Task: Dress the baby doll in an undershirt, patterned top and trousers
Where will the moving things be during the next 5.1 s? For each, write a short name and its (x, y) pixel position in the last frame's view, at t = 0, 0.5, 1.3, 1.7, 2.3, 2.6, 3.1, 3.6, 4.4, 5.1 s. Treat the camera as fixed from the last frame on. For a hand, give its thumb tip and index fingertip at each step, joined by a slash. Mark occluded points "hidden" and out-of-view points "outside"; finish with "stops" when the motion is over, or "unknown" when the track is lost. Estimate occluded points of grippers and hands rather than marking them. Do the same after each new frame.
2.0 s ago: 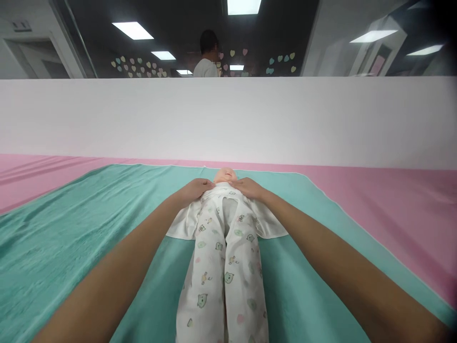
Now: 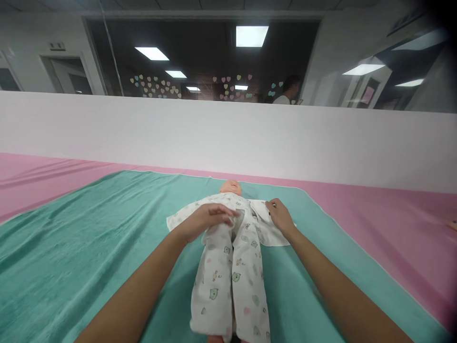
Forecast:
white patterned baby top: (231, 204) (230, 209) (233, 216) stops
white patterned baby trousers: (231, 272) (231, 272) (231, 272) (233, 273) (235, 274) (233, 289) (233, 276) (233, 290) stops
left hand: (226, 213)/(229, 216) (221, 210)/(220, 217) (211, 301)/(212, 298) (191, 336)/(212, 323) (202, 336)/(217, 328) outside outside/(265, 339) outside (224, 221)/(225, 220) (226, 195)/(230, 198)
right hand: (267, 202)/(270, 209) (256, 217)/(260, 218) (268, 320)/(272, 312) (232, 337)/(226, 337) outside outside outside outside (234, 210)/(247, 219) (232, 197)/(238, 201)

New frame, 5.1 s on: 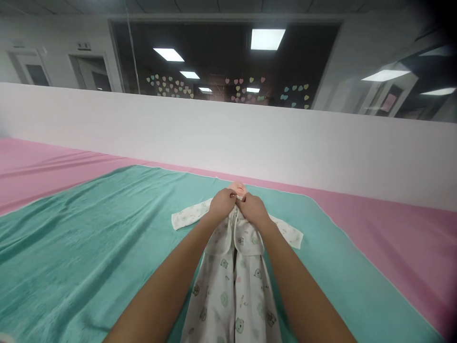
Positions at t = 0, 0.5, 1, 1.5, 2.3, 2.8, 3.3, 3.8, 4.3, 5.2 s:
left hand: (233, 197)/(236, 200) (232, 200)/(233, 202) (231, 202)/(234, 202) (236, 197)/(233, 199) (239, 194)/(239, 197) (242, 195)/(241, 198) (241, 195)/(241, 197) (244, 196)/(237, 200) (238, 197)/(239, 198) (240, 199)/(242, 196)
right hand: (238, 199)/(244, 204) (237, 202)/(242, 207) (236, 201)/(241, 203) (245, 193)/(244, 197) (244, 196)/(243, 199) (246, 194)/(244, 196) (245, 197)/(243, 197) (241, 200)/(240, 209) (245, 198)/(243, 208) (243, 201)/(241, 197)

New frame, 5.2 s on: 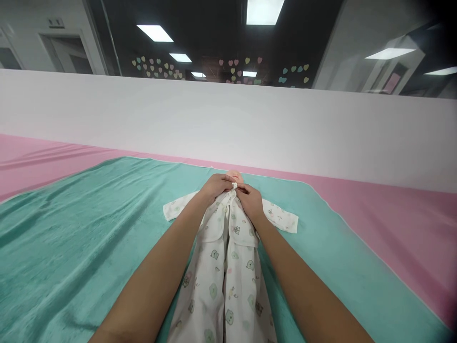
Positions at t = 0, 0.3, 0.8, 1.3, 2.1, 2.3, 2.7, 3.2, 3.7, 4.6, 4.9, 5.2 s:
left hand: (234, 187)/(235, 184) (231, 188)/(234, 185) (227, 185)/(229, 184) (231, 194)/(234, 192) (225, 196)/(233, 191) (223, 192)/(227, 192) (226, 197)/(226, 199) stops
right hand: (237, 190)/(234, 186) (236, 188)/(232, 187) (225, 198)/(231, 192) (233, 202)/(233, 201) (242, 201)/(242, 201) (240, 201)/(239, 202) (236, 198)/(237, 205) (234, 196)/(235, 199) (233, 198)/(234, 201) (235, 197)/(237, 197) (234, 201)/(234, 197) (231, 201)/(234, 197)

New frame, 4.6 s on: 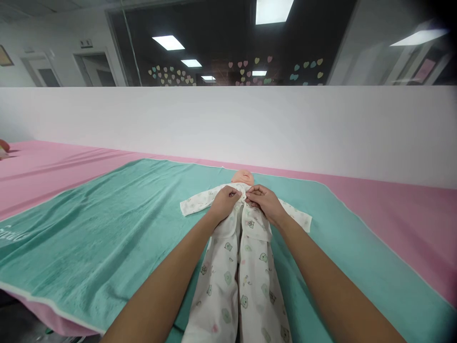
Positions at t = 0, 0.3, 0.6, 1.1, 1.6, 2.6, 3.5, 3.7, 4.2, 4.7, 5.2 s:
left hand: (242, 192)/(239, 199) (241, 192)/(239, 199) (241, 192)/(239, 197) (239, 196)/(240, 196) (243, 194)/(241, 198) (233, 201)/(242, 200) (237, 210)/(236, 212) (241, 208)/(239, 214) (244, 210)/(243, 214) (243, 209)/(244, 211) (246, 214)/(244, 212)
right hand: (247, 194)/(248, 194) (246, 198)/(246, 194) (243, 198)/(246, 194) (245, 198)/(247, 195) (244, 196)/(248, 195) (246, 213)/(247, 210) (245, 215)/(246, 217) (245, 214)/(246, 216) (250, 212)/(251, 214) (248, 215)/(248, 214) (246, 219)/(248, 218)

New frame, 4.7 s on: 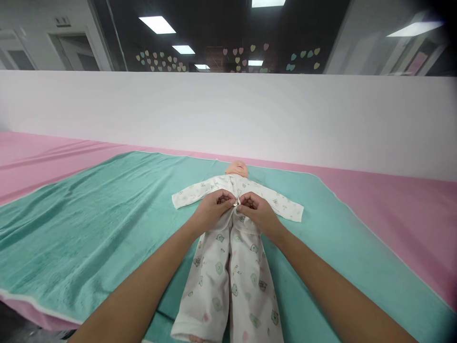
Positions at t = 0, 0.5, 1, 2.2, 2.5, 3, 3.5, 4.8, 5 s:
left hand: (235, 199)/(236, 202) (238, 205)/(236, 203) (232, 208)/(238, 204) (234, 204)/(235, 201) (234, 203)/(237, 202) stops
right hand: (239, 206)/(240, 205) (238, 210)/(240, 209) (239, 211)/(242, 210) (240, 205)/(242, 204) (240, 206)/(243, 205) (238, 208)/(242, 208) (239, 206)/(241, 207) (242, 234)/(243, 221) (248, 234)/(246, 232)

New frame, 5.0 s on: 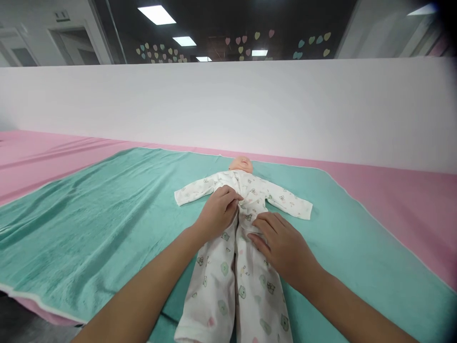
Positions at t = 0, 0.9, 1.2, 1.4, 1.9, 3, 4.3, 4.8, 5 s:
left hand: (235, 200)/(245, 201) (234, 199)/(241, 190) (212, 189)/(212, 183) (184, 188)/(179, 187) (179, 194)/(180, 190) (187, 188)/(187, 178) (216, 198)/(221, 193) (220, 200)/(222, 199) (220, 200)/(221, 199)
right hand: (254, 234)/(252, 231) (262, 243)/(261, 249) (284, 211)/(283, 215) (303, 203)/(310, 211) (300, 208)/(306, 205) (291, 202)/(290, 200) (252, 191)/(248, 180) (239, 172)/(240, 177) (238, 172)/(239, 176)

